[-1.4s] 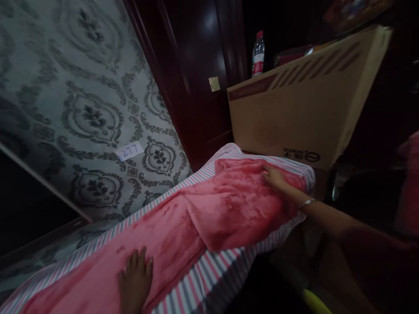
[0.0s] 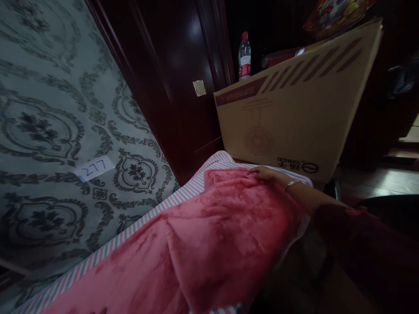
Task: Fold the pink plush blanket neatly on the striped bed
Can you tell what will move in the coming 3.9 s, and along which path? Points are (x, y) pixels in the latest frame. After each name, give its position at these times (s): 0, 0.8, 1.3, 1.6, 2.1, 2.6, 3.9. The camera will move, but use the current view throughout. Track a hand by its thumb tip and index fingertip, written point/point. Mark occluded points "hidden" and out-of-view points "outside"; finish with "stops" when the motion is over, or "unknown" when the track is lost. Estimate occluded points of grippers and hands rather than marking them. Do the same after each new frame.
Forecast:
pink plush blanket: (190, 244) (173, 250) outside outside outside outside outside
right hand: (254, 176)/(247, 171) (239, 114)/(241, 113) (180, 158)/(175, 153) (131, 177)/(130, 172) (177, 270)/(171, 270) (239, 282)/(221, 278) (250, 299)/(234, 295)

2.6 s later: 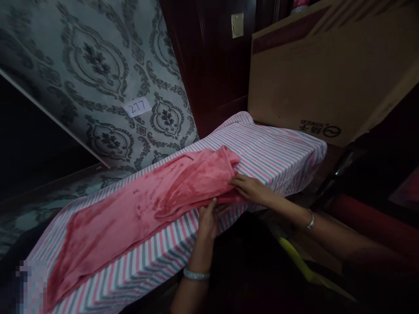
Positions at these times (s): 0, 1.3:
left hand: (218, 198)/(216, 197) (173, 202)/(170, 200)
right hand: (238, 188)/(226, 185) (243, 194)/(233, 192)

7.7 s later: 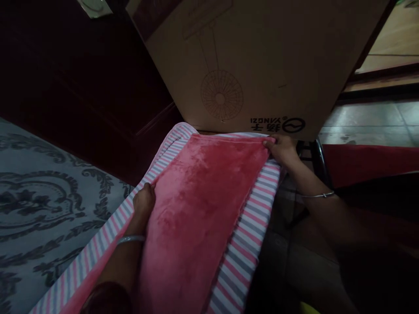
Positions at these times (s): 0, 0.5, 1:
pink plush blanket: (187, 235) (198, 218) (212, 205)
left hand: (153, 185)/(152, 188) (178, 158)/(176, 152) (184, 146)/(188, 141)
right hand: (264, 142)/(263, 142) (261, 143)/(258, 141) (262, 134)/(259, 130)

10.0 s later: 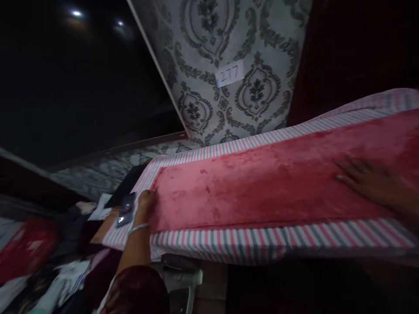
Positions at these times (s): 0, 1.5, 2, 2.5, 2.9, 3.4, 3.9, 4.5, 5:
pink plush blanket: hidden (261, 172) (259, 173) (289, 166) (306, 172) (310, 169) (294, 175) (272, 168) (274, 168)

